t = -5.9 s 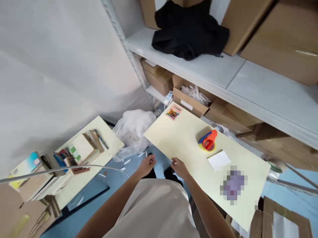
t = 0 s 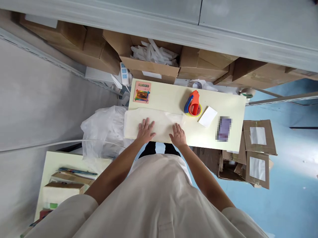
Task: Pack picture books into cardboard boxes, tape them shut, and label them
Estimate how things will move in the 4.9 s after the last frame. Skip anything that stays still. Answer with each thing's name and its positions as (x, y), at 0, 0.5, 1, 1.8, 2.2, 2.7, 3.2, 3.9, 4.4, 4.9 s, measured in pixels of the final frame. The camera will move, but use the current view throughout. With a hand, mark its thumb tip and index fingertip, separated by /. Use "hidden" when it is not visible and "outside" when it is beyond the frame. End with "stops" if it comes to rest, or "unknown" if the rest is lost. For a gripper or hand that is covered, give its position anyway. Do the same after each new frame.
small pink picture book: (142, 92) (142, 92) (145, 96) (173, 127) (173, 128) (175, 129) (185, 132) (171, 126) (174, 130) (177, 125)
white foam wrapping sheet: (155, 126) (154, 125) (154, 125) (154, 125) (154, 126) (155, 126) (163, 131) (159, 127) (161, 129) (169, 125)
left hand: (156, 135)/(154, 122) (150, 115)/(146, 106) unknown
right hand: (172, 134)/(173, 126) (160, 116)/(162, 110) (149, 99)/(149, 98) (178, 133)/(179, 130) (178, 132)/(185, 124) (178, 135)/(180, 132) (182, 141)/(183, 135) (170, 134)/(167, 133) (179, 135)/(179, 130) (179, 134)/(182, 129)

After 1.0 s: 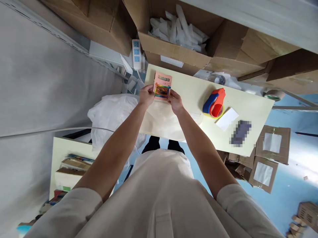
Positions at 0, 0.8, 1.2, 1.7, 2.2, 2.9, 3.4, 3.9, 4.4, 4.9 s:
small pink picture book: (162, 87) (187, 125) (187, 126) (190, 128) (203, 134) (188, 125) (189, 129) (195, 125) (188, 122) (198, 127)
white foam wrapping sheet: (166, 119) (166, 119) (167, 122) (168, 122) (179, 130) (173, 124) (174, 126) (185, 124) (184, 121) (196, 126)
right hand: (167, 92)/(166, 91) (192, 132)/(193, 129) (191, 131)/(200, 123) (193, 134)/(195, 132) (199, 143)/(199, 136) (184, 133)/(180, 131) (193, 135)/(193, 129) (196, 135)/(199, 129) (190, 131)/(193, 125) (196, 136)/(200, 130)

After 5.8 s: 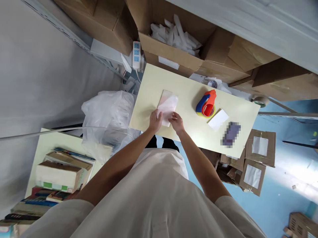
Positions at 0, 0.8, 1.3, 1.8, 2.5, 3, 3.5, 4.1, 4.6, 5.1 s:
small pink picture book: (167, 107) (154, 79) (154, 79) (154, 79) hidden hidden hidden hidden hidden hidden
white foam wrapping sheet: (167, 107) (155, 79) (155, 76) stops
right hand: (169, 119)/(172, 112) (156, 91)/(159, 85) (168, 122)/(170, 116) (155, 140)/(153, 135) outside outside (54, 236)/(49, 229) outside outside outside

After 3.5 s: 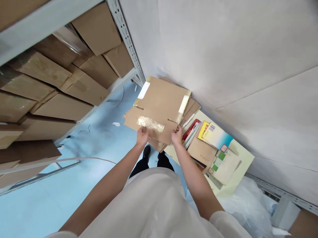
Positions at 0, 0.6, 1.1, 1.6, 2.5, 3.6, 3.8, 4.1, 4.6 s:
brown cardboard box with white labels: (158, 109) (155, 110) (141, 111) (127, 111) outside outside outside outside outside
left hand: (149, 129)/(145, 127) (140, 132)/(137, 130) (112, 119)/(120, 120) (100, 118)/(97, 117) outside outside outside outside unknown
right hand: (172, 130)/(176, 124) (171, 130)/(173, 128) (169, 124)/(172, 123) (154, 149)/(162, 142) outside outside outside outside outside

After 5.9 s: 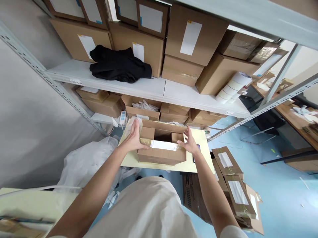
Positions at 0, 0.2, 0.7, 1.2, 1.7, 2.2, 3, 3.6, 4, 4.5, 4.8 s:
brown cardboard box with white labels: (161, 142) (160, 143) (161, 146) (157, 146) (159, 149) (163, 148) (163, 148) (162, 149) (160, 147) (159, 147) (158, 149)
orange and blue tape dispenser: (170, 129) (170, 129) (170, 129) (170, 129) (170, 129) (170, 129) (170, 129) (169, 129) (176, 135) (192, 139) (175, 139)
left hand: (148, 148)/(137, 120) (147, 151)/(145, 130) (149, 150)/(145, 137) (144, 147)/(140, 138) (147, 152)/(145, 142) (155, 151)/(154, 142) (165, 153)/(163, 145) (164, 154)/(163, 146) (162, 153)/(161, 145) (162, 154)/(162, 146) (158, 146)/(161, 144)
right hand: (178, 141)/(189, 126) (178, 151)/(182, 139) (179, 150)/(181, 140) (173, 147)/(174, 138) (174, 155)/(177, 145) (175, 152)/(181, 143) (178, 153)/(179, 144) (167, 133)/(168, 128) (180, 138)/(178, 136) (201, 134)/(191, 135) (182, 139)/(181, 141)

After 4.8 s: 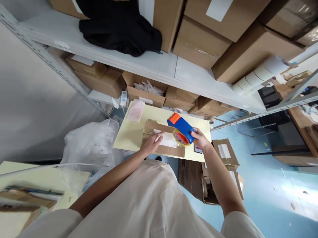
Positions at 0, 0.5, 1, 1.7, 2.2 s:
brown cardboard box with white labels: (164, 139) (162, 142) (162, 142) (162, 138) (172, 136)
orange and blue tape dispenser: (181, 129) (174, 134) (183, 140) (180, 139) (197, 140)
left hand: (163, 137)/(166, 133) (162, 127)/(160, 131) (133, 129)/(130, 133) (146, 139)/(142, 126) (158, 154)/(160, 127)
right hand: (192, 133)/(189, 134) (183, 139)/(183, 140) (188, 143)/(193, 144) (180, 140)/(186, 142) (198, 140)/(201, 143)

